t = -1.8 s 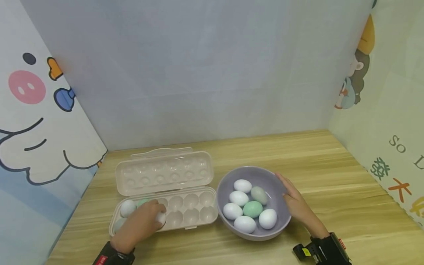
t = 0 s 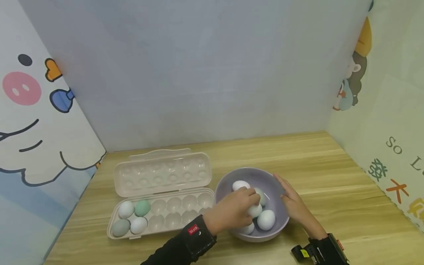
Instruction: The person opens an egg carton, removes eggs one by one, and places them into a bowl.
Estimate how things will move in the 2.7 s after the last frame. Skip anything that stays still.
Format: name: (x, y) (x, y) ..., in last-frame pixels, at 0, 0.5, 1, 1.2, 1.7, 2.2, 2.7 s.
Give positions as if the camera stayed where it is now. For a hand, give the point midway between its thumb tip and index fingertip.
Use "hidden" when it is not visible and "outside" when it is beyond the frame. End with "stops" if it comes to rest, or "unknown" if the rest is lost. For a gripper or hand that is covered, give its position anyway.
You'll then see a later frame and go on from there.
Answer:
white egg: (255, 210) (255, 214) (255, 213) (254, 213) (255, 215) (257, 216) (252, 219)
left hand: (247, 206) (248, 211) (246, 208) (245, 207) (244, 207) (245, 206) (205, 194)

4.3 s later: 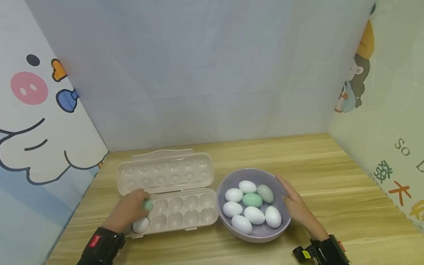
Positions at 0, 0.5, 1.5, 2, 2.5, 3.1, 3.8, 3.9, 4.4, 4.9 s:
mint green egg: (147, 205) (155, 196) (237, 200) (244, 201) (246, 206) (248, 210) stops
left hand: (150, 202) (159, 194) (233, 199) (238, 198) (242, 202) (240, 206) (184, 193) (171, 194) (147, 218) (147, 219)

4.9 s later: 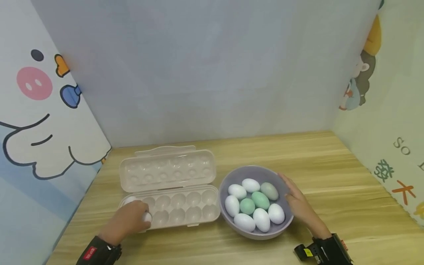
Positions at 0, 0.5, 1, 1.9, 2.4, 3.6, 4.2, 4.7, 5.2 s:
white egg: (147, 217) (144, 207) (142, 199) (226, 180) (245, 189) stops
grey-green egg: (135, 215) (135, 215) (135, 215) (135, 215) (135, 215) (135, 215) (126, 205) (129, 200) (180, 178)
left hand: (149, 215) (146, 205) (147, 195) (222, 180) (240, 187) (182, 184) (131, 205) (136, 195) (183, 176)

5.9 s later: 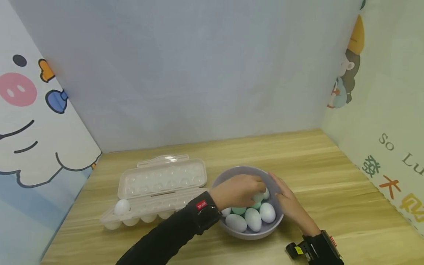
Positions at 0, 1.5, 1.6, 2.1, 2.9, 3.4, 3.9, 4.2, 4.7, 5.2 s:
white egg: (122, 208) hidden hidden (122, 205) (122, 199) (147, 185) (208, 193) (238, 203) (252, 209) (248, 209)
left hand: (254, 194) (150, 181) (139, 187) (126, 201) (128, 196) (152, 182) (209, 190) (235, 200) (248, 208) (244, 209)

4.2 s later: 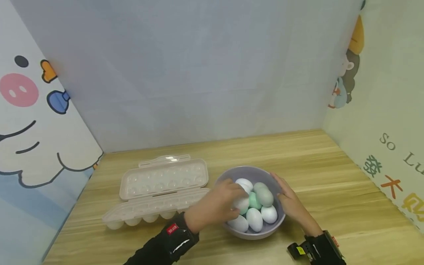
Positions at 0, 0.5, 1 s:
white egg: (241, 202) (254, 209) (251, 209)
left hand: (238, 200) (250, 208) (246, 209)

